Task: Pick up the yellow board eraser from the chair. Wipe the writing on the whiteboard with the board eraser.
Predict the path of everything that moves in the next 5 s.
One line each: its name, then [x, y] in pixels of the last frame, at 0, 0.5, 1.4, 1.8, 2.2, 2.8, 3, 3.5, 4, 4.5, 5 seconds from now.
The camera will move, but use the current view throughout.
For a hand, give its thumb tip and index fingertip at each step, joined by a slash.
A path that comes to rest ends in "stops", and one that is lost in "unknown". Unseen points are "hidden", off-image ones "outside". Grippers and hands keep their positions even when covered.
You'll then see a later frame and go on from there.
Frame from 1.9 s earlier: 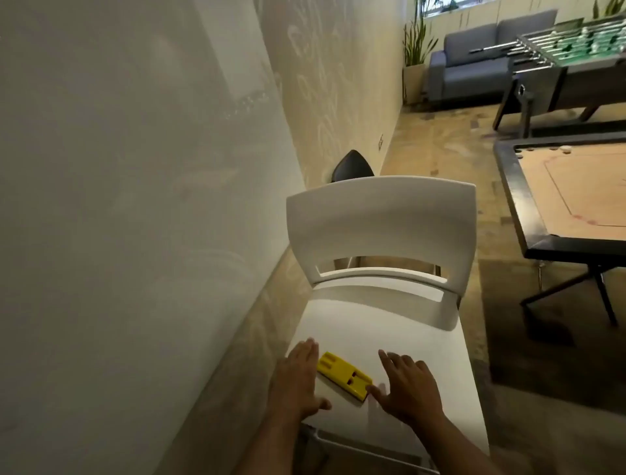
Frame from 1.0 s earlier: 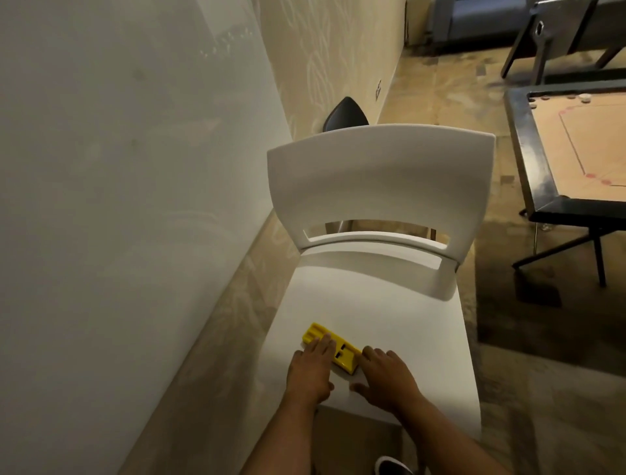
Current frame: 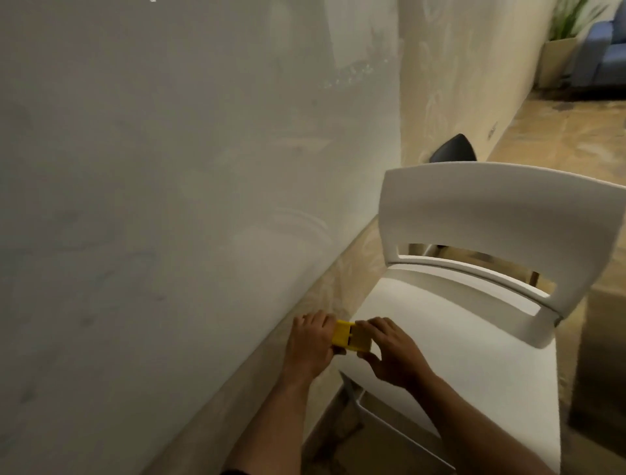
yellow board eraser: [340, 334] [120, 327] hidden hidden hidden hidden hidden hidden hidden hidden hidden
left hand: [335, 353]/[324, 319] [140, 362]/[93, 322] unknown
right hand: [351, 360]/[349, 326] [156, 347]/[160, 301] unknown

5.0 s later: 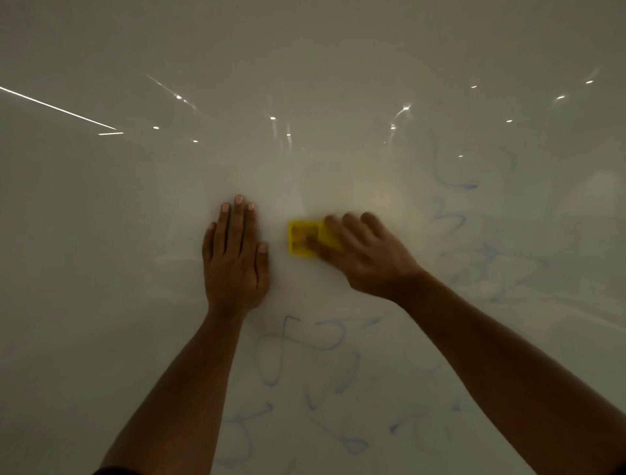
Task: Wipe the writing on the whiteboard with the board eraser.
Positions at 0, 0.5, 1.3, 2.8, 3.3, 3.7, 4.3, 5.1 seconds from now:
yellow board eraser: [331, 239] [390, 204] [311, 283] [412, 260] [456, 198] [456, 214] [444, 215] [484, 113]
left hand: [253, 241]/[239, 206] [252, 240]/[241, 204] [243, 242]/[242, 203] [333, 211]/[333, 170] [334, 211]/[334, 171] [331, 211]/[333, 173] [331, 213]/[334, 174] [340, 212]/[338, 170]
right hand: [350, 240]/[318, 224] [391, 217]/[378, 185] [324, 287]/[291, 268] [424, 253]/[399, 235] [451, 214]/[441, 190] [449, 230]/[445, 202] [455, 222]/[439, 201] [480, 134]/[480, 90]

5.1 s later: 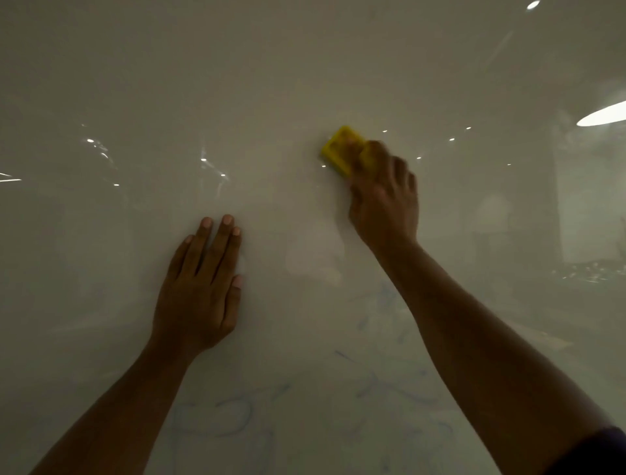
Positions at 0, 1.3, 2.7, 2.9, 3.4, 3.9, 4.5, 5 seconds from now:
yellow board eraser: [360, 165] [398, 258] [277, 350] [306, 307] [170, 445] outside outside outside
left hand: [231, 270]/[225, 227] [250, 287]/[267, 243] [211, 296]/[226, 256] [162, 314]/[173, 272] [126, 336]/[129, 291] [118, 365]/[112, 317] [112, 367]/[109, 320] [110, 380]/[102, 333]
right hand: [361, 184]/[353, 145] [375, 274]/[385, 241] [283, 346]/[278, 321] [266, 328]/[273, 301] [166, 446]/[139, 439] outside outside outside

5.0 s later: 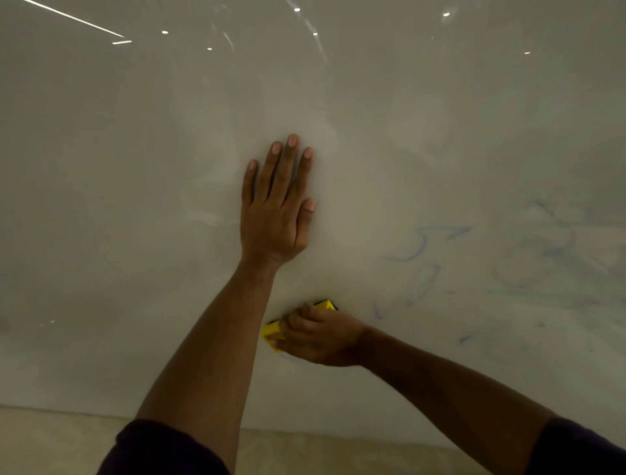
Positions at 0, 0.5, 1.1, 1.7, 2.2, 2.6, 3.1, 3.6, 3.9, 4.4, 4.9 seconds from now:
yellow board eraser: [300, 326] [324, 329] [371, 305] [508, 223] [455, 274] [510, 234] [579, 218] outside outside outside outside
left hand: [304, 193]/[296, 147] [302, 198]/[292, 156] [297, 240]/[286, 204] [304, 234]/[285, 198] [390, 189]/[395, 137] [430, 167]/[450, 106] [522, 128]/[557, 60] [569, 117]/[615, 37] [586, 109]/outside [597, 107]/outside [601, 114]/outside
right hand: [291, 333]/[278, 328] [325, 327]/[306, 321] [357, 328]/[335, 318] [493, 232]/[499, 202] [456, 280]/[428, 262] [505, 238]/[490, 216] [547, 244]/[540, 217] outside outside outside outside

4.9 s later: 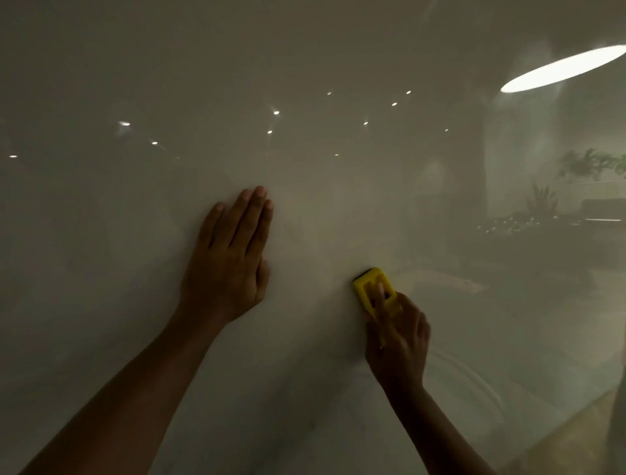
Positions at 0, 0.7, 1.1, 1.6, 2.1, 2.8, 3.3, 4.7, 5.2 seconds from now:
yellow board eraser: [381, 304] [269, 415] [270, 406] [263, 439] [330, 358] [271, 397] [253, 404] [194, 440] outside
left hand: [259, 249]/[259, 197] [267, 253]/[263, 204] [267, 255]/[264, 207] [267, 256]/[263, 209] [267, 256]/[263, 209] [261, 275]/[269, 231] [217, 301]/[232, 258] [78, 383]/[83, 332] [78, 387]/[84, 336]
right hand: [370, 320]/[374, 290] [278, 423]/[253, 407] [269, 421]/[248, 400] [273, 438]/[252, 423] [331, 368]/[325, 343] [290, 408]/[263, 383] [268, 411]/[244, 393] [202, 452]/[177, 425] outside

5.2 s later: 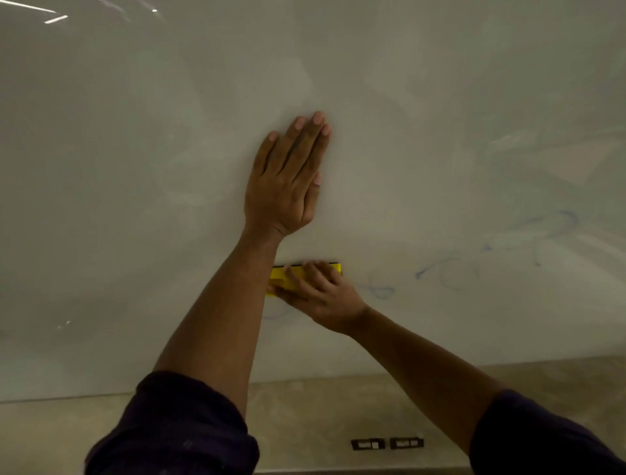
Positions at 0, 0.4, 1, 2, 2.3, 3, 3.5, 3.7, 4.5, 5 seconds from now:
yellow board eraser: [303, 279] [325, 308] [307, 334] [458, 210] [394, 266] [421, 272] [426, 293] [460, 270] [580, 229] outside
left hand: [309, 168]/[314, 121] [273, 228]/[275, 191] [271, 230]/[274, 195] [375, 152]/[389, 97] [378, 151]/[391, 95] [377, 150]/[390, 96] [378, 152]/[391, 96] [378, 152]/[390, 97] [384, 152]/[397, 97] [511, 133]/[566, 74]
right hand: [299, 292]/[276, 284] [313, 321]/[298, 318] [303, 351]/[295, 349] [457, 227]/[453, 200] [395, 278]/[373, 264] [418, 286]/[399, 277] [431, 302]/[406, 299] [463, 276]/[440, 268] [559, 241]/[588, 211] [624, 252]/outside

